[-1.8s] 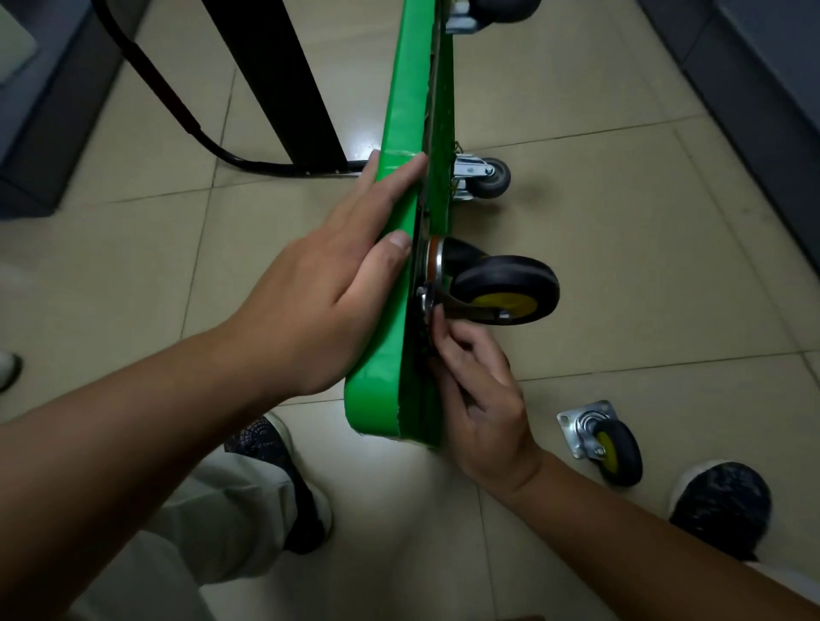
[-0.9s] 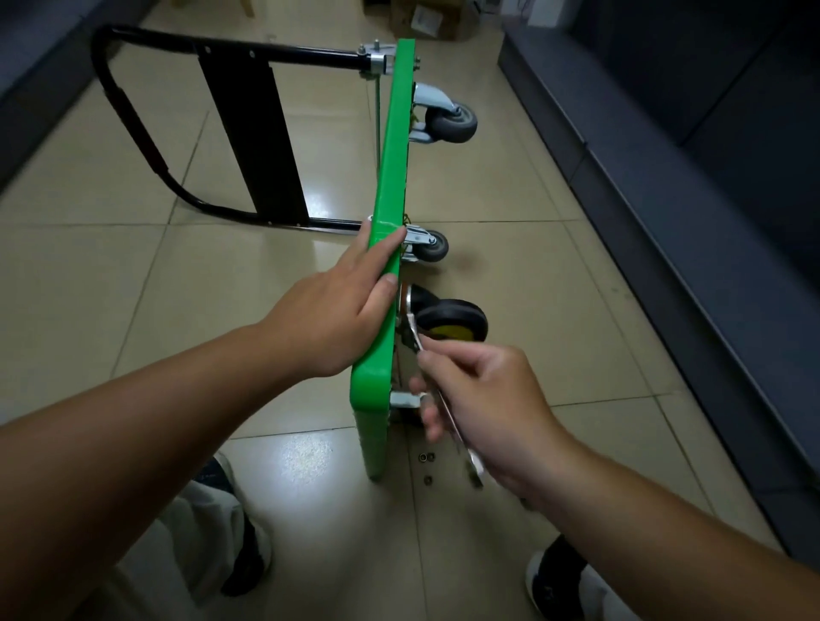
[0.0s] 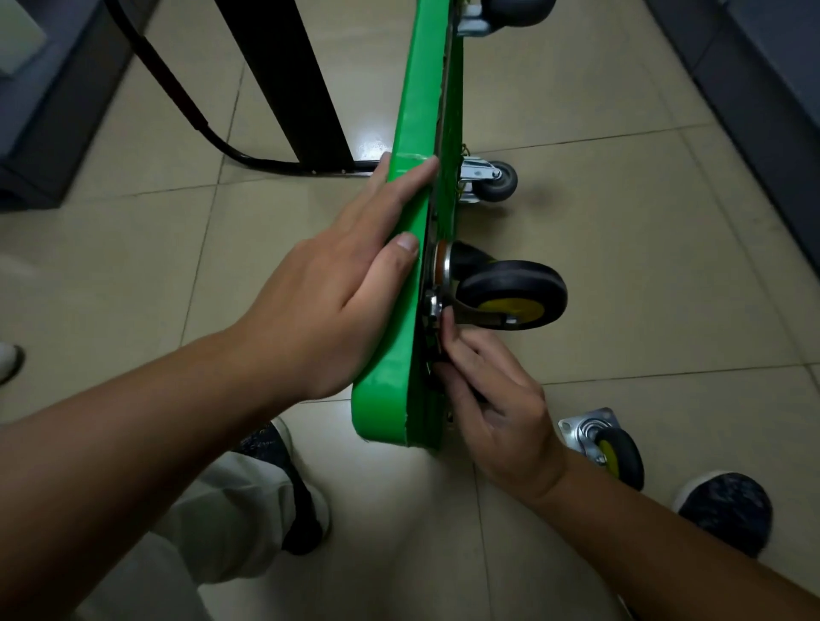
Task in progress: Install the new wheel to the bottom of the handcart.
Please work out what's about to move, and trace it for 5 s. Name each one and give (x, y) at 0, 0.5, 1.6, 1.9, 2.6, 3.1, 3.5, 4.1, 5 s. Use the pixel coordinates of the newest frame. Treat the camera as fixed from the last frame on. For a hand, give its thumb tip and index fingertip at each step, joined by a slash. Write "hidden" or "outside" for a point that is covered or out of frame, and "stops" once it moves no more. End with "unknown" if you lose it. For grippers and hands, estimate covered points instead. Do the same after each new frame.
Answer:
silver open-ended wrench: (442, 352) (432, 394) (454, 346) (441, 344) (470, 381) (472, 358) (444, 343) (434, 347) (466, 382)
right hand: (447, 357)/(455, 306) (433, 372)/(431, 310) (466, 352)/(466, 300) (455, 342)/(457, 296) (433, 322)/(424, 334) (487, 365)/(479, 311) (454, 346)/(459, 299) (446, 351)/(456, 306) (431, 325)/(421, 342)

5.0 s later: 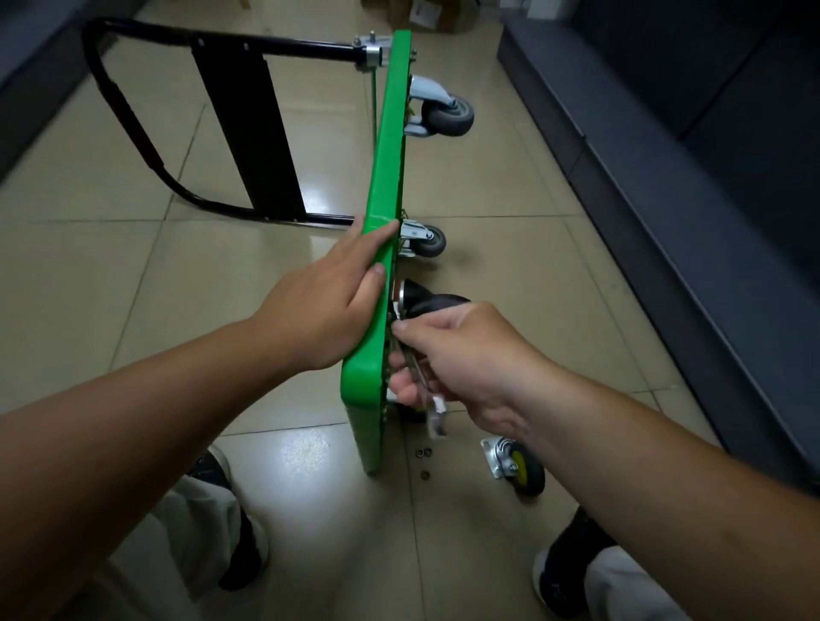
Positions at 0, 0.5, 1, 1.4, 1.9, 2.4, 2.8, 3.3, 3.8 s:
silver open-ended wrench: (418, 369) (407, 361) (405, 357) (396, 352) (396, 358) (408, 385) (448, 388) (403, 355) (390, 356)
right hand: (396, 328)/(386, 342) (418, 367)/(417, 328) (417, 370)/(418, 337) (402, 354)/(409, 317) (402, 364)/(407, 324) (394, 343)/(380, 346) (438, 365)/(430, 330) (413, 360)/(415, 324) (399, 363)/(400, 325)

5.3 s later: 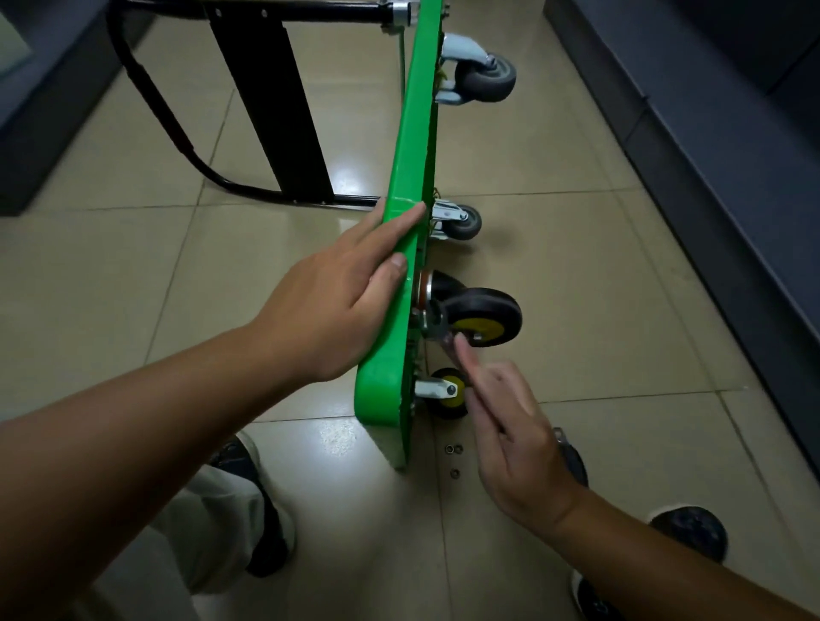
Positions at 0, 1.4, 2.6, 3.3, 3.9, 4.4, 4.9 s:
silver open-ended wrench: (463, 371) (430, 386) (417, 359) (429, 389) (440, 365) (420, 358) (438, 404)
left hand: (398, 252)/(427, 193) (402, 256)/(427, 196) (388, 256)/(410, 205) (402, 256)/(427, 193) (402, 252)/(425, 192) (387, 257)/(409, 205) (402, 255)/(430, 193)
right hand: (476, 385)/(472, 332) (416, 365)/(398, 349) (421, 366)/(422, 318) (399, 351)/(393, 348) (436, 376)/(442, 324) (421, 363)/(423, 311) (427, 374)/(411, 335)

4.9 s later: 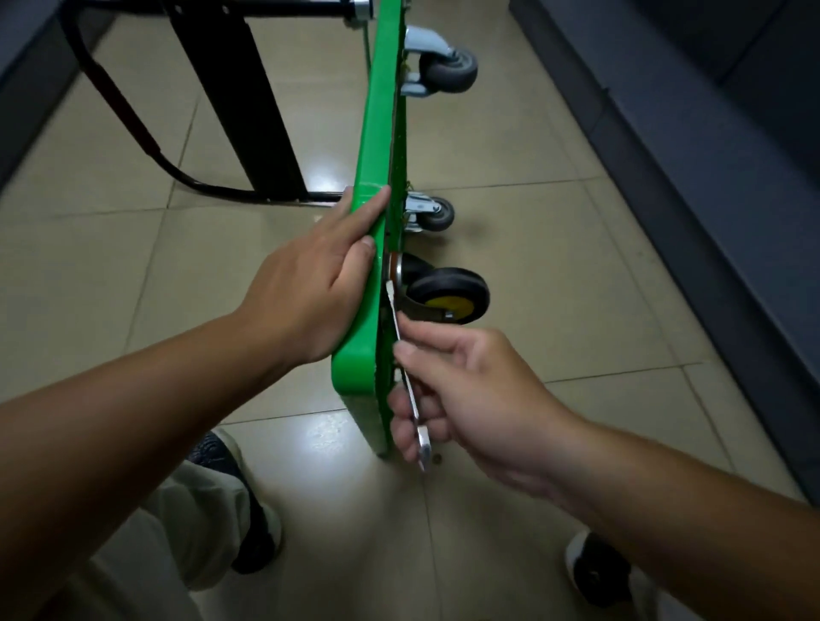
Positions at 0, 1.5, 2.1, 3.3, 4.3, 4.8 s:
silver open-ended wrench: (407, 378) (393, 346) (403, 373) (396, 345) (396, 345) (405, 357)
left hand: (366, 236)/(391, 178) (354, 241)/(361, 211) (370, 238)/(392, 179) (359, 236)/(364, 210) (356, 236)/(379, 184) (371, 233)/(393, 174)
right hand: (395, 349)/(380, 315) (395, 353)/(397, 304) (382, 343)/(372, 310) (395, 351)/(404, 297) (395, 360)/(397, 305) (402, 373)/(401, 308)

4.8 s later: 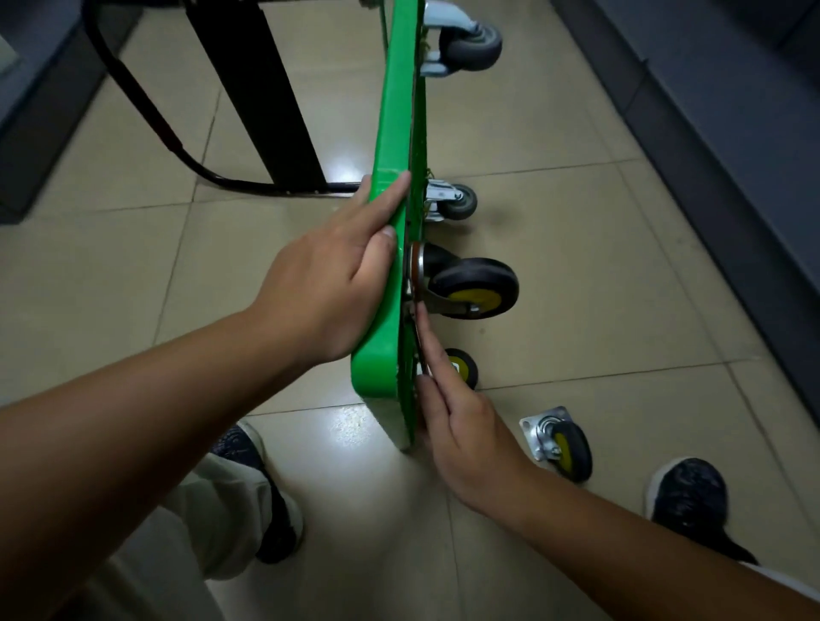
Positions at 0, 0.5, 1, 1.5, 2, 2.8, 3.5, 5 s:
silver open-ended wrench: (422, 359) (431, 345) (423, 342) (432, 353) (402, 346) (416, 356) (497, 436) (491, 446)
left hand: (384, 227)/(408, 161) (391, 222)/(402, 159) (426, 245)/(420, 156) (418, 242)/(413, 164) (406, 243)/(402, 175) (403, 234)/(410, 159) (433, 255)/(415, 159) (410, 260)/(402, 171)
right hand: (419, 375)/(417, 307) (417, 362)/(403, 295) (406, 375)/(374, 337) (433, 347)/(441, 285) (413, 338)/(413, 283) (416, 368)/(419, 303) (516, 485)/(502, 445) (447, 450)/(448, 443)

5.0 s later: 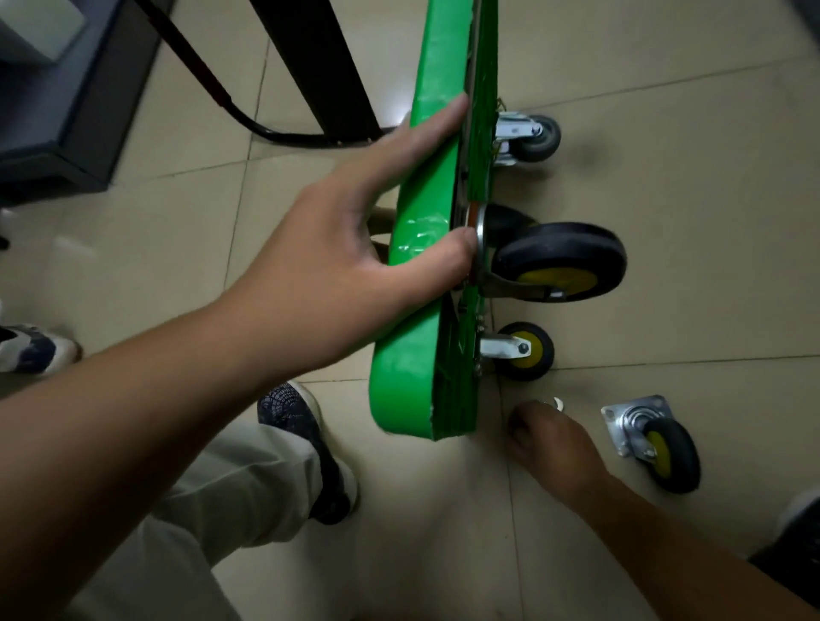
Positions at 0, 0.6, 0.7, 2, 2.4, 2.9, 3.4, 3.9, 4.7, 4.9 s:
silver open-ended wrench: (559, 407) (559, 407) (559, 407) (559, 407) (559, 407) (559, 407) (568, 448) (579, 404) (454, 356) (440, 357)
small steel hex nut: hidden hidden hidden (405, 342) (403, 324) (414, 337) stops
left hand: (471, 237)/(462, 95) (451, 336)/(405, 133) (429, 335)/(388, 141) (398, 194)/(405, 75) (402, 193)/(407, 75) (406, 197)/(410, 70) (393, 210)/(398, 96) (416, 197)/(412, 69) (407, 194)/(413, 70) (406, 198)/(412, 76)

